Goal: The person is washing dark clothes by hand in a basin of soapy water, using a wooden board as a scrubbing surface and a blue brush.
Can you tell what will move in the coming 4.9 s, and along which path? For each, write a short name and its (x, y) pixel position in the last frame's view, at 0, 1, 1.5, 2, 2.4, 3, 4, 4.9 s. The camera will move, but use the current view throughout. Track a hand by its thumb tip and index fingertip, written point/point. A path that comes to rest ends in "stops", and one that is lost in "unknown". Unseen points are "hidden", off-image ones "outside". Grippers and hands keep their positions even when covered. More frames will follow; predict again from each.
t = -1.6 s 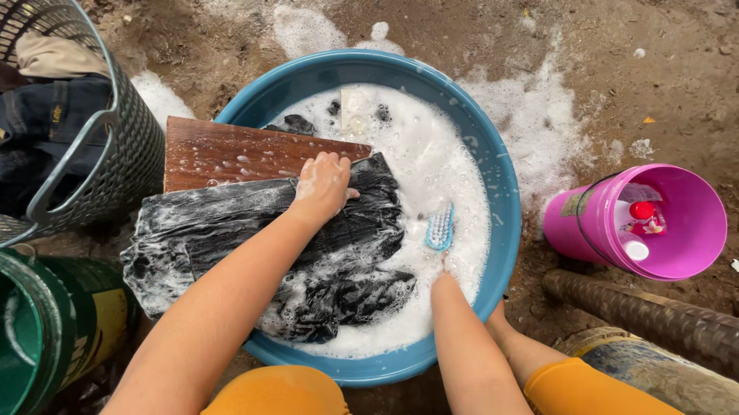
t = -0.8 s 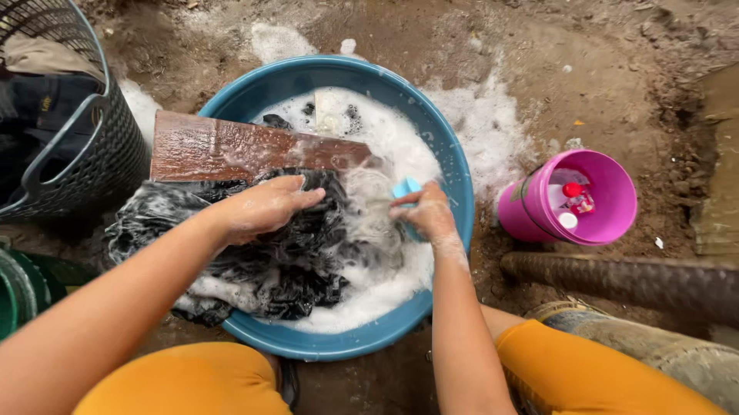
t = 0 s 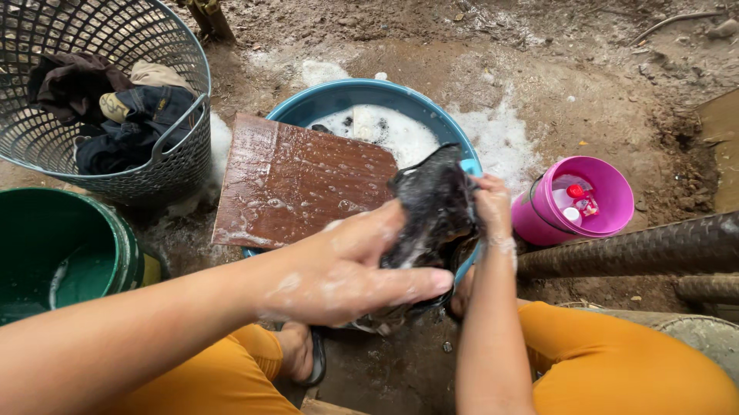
blue scrub brush: (470, 173) (436, 201) (431, 205) (281, 199) (360, 146) (298, 161) (371, 185) (485, 144)
wet black garment: (425, 231) (317, 197) (324, 201) (330, 198) (314, 207) (322, 209) (334, 208) (351, 201)
left hand: (437, 282)/(442, 224) (258, 177)/(238, 159) (303, 179)/(292, 185) (277, 201)/(264, 180) (278, 207)/(261, 171) (272, 218)/(259, 175) (285, 214)/(273, 175) (247, 155)/(263, 158)
right hand: (476, 188)/(469, 174) (433, 199)/(428, 194) (445, 203)/(433, 194) (292, 201)/(314, 192) (339, 168)/(342, 156) (294, 181)/(290, 169) (361, 198)/(363, 191) (453, 157)/(471, 157)

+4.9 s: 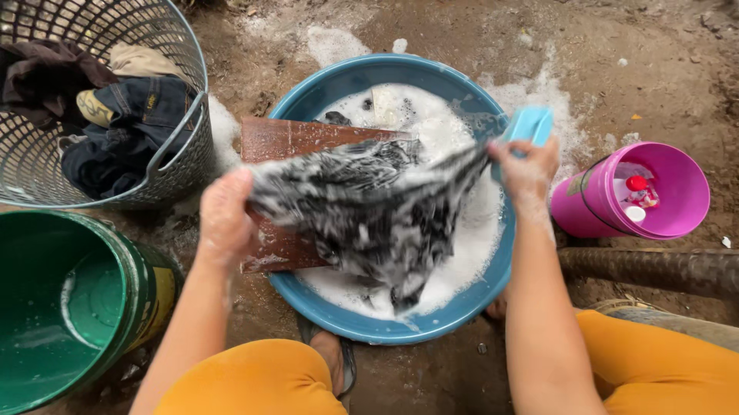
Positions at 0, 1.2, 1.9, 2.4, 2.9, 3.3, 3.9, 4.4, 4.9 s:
blue scrub brush: (525, 133) (412, 150) (229, 204) (240, 196) (284, 168) (432, 177) (481, 208) (709, 157) (454, 172)
wet black garment: (369, 213) (318, 210) (327, 211) (327, 210) (325, 204) (324, 213) (361, 217) (339, 233) (332, 196)
left hand: (241, 172)/(261, 173) (215, 197)/(222, 202) (214, 207)/(206, 205) (211, 203)/(207, 207) (214, 201)/(219, 212) (224, 192)/(225, 203) (283, 205)/(295, 220) (210, 315)/(219, 202) (278, 204)/(266, 179)
right hand: (486, 148)/(507, 148) (391, 150)/(395, 141) (248, 226)/(233, 222) (250, 219)/(243, 210) (277, 192)/(282, 185) (423, 183)/(427, 175) (450, 216)/(470, 221) (625, 178)/(633, 187) (445, 171)/(453, 159)

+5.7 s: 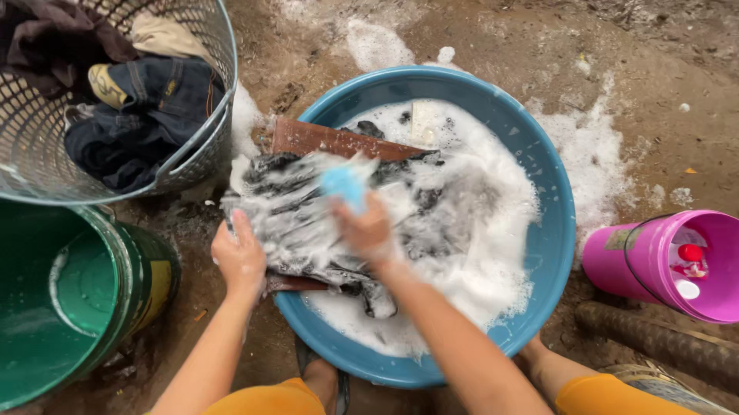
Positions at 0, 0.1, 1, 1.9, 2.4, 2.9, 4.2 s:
blue scrub brush: (344, 190) (436, 169) (348, 184) (492, 218) (498, 246) outside (497, 236)
wet black garment: (335, 225) (329, 227) (329, 225) (354, 225) (372, 231) (483, 123) (362, 221)
left hand: (239, 210)/(246, 219) (233, 211)/(241, 225) (241, 214)/(240, 233) (269, 226)/(249, 252) (313, 219)/(314, 212) (295, 45)/(285, 23) (306, 216)/(304, 233)
right hand: (338, 210)/(332, 202) (423, 182)/(426, 170) (338, 199)/(350, 198) (460, 229)/(474, 223) (472, 248)/(481, 245) outside (518, 235)/(506, 217)

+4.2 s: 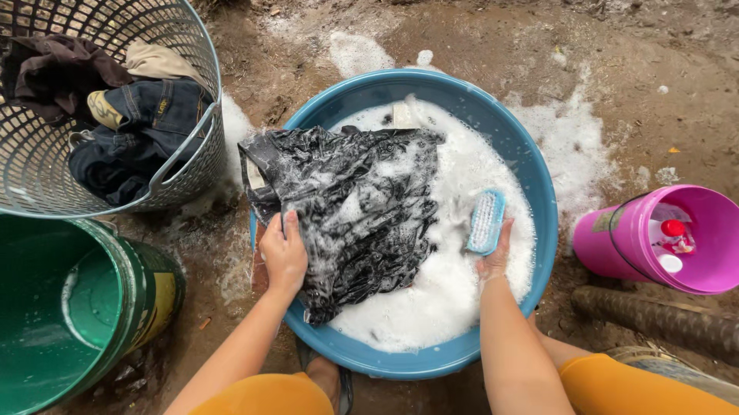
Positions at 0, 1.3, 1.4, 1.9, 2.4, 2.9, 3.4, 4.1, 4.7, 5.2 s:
blue scrub brush: (486, 221) (311, 185) (346, 168) (352, 158) (373, 157) (400, 174) (451, 218) hidden hidden (482, 204)
wet black garment: (346, 213) (323, 213) (319, 215) (316, 217) (313, 216) (314, 209) (325, 226) (453, 258) (433, 273) (358, 240)
left hand: (290, 212)/(291, 229) (255, 216)/(256, 232) (240, 218)/(241, 235) (243, 221)/(241, 237) (245, 220)/(242, 238) (242, 218)/(239, 237) (276, 239)/(269, 236) outside (298, 317)/(321, 292) (343, 215)/(327, 199)
right hand: (505, 218)/(494, 203) (307, 207)/(315, 187) (334, 194)/(332, 188) (347, 179)/(343, 175) (361, 169)/(359, 163) (381, 180)/(383, 175) (428, 226)/(440, 223) (416, 261)/(421, 230) (447, 162)/(461, 116) (466, 209)/(486, 187)

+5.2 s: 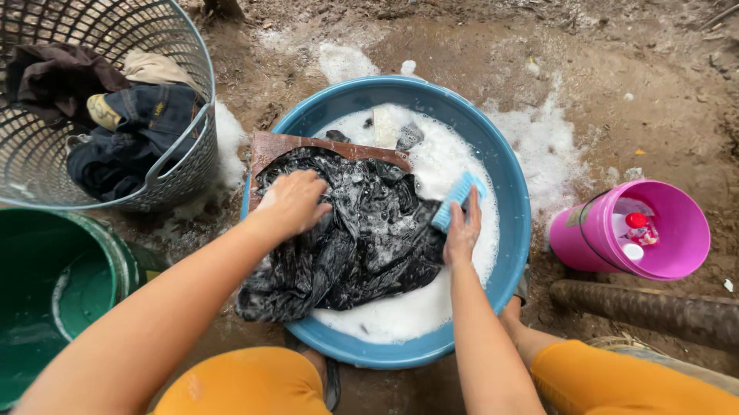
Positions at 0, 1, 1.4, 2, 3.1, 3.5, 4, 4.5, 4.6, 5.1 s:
blue scrub brush: (457, 202) (466, 224) (241, 221) (429, 180) (457, 215) (342, 194) (311, 188) (262, 237) (306, 208) (462, 207)
wet black garment: (341, 234) (319, 231) (316, 236) (302, 239) (341, 219) (321, 223) (338, 218) (350, 220) (353, 213) (327, 237)
left hand: (326, 210)/(312, 196) (246, 226)/(224, 213) (203, 251)/(195, 242) (215, 246)/(204, 234) (259, 237)/(246, 229) (255, 255)/(244, 245) (256, 261)/(237, 259) (261, 258)/(245, 255) (261, 261)/(242, 260) (215, 252)/(201, 257)
right hand: (443, 207)/(460, 186) (456, 210)/(457, 204) (267, 231)/(262, 220) (403, 195)/(411, 180) (456, 218)/(469, 206) (361, 204)/(368, 189) (318, 194)/(326, 187) (291, 245)/(277, 235) (319, 226)/(311, 214) (462, 206)/(468, 197)

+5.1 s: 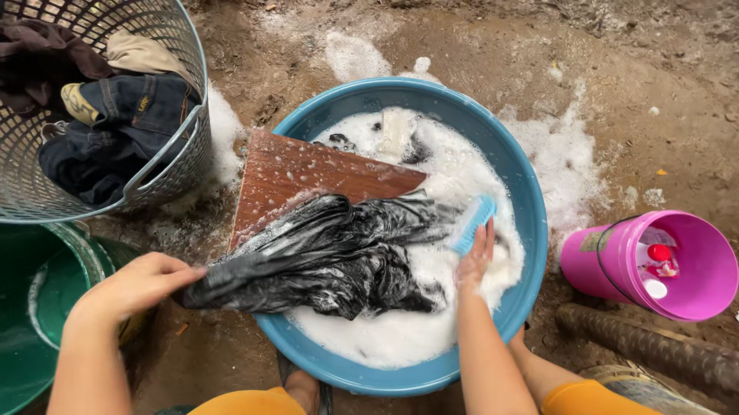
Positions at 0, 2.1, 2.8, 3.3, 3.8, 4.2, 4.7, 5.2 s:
blue scrub brush: (473, 225) (405, 200) (239, 230) (444, 208) (465, 229) (273, 223) (249, 251) (269, 247)
wet black garment: (329, 256) (291, 252) (313, 246) (305, 250) (310, 242) (320, 245) (330, 238) (334, 237)
left hand: (205, 274)/(190, 277) (144, 226)/(165, 242) (130, 230)/(150, 252) (289, 208)/(291, 183) (303, 186)/(296, 181) (276, 235)/(268, 223) (253, 260)/(243, 246) (252, 261)/(243, 254)
right hand: (474, 225)/(480, 213) (377, 202)/(380, 194) (238, 258)/(268, 235) (432, 209)/(436, 198) (433, 221)/(438, 209) (293, 244)/(287, 228) (289, 237)/(286, 230) (284, 258)/(272, 250)

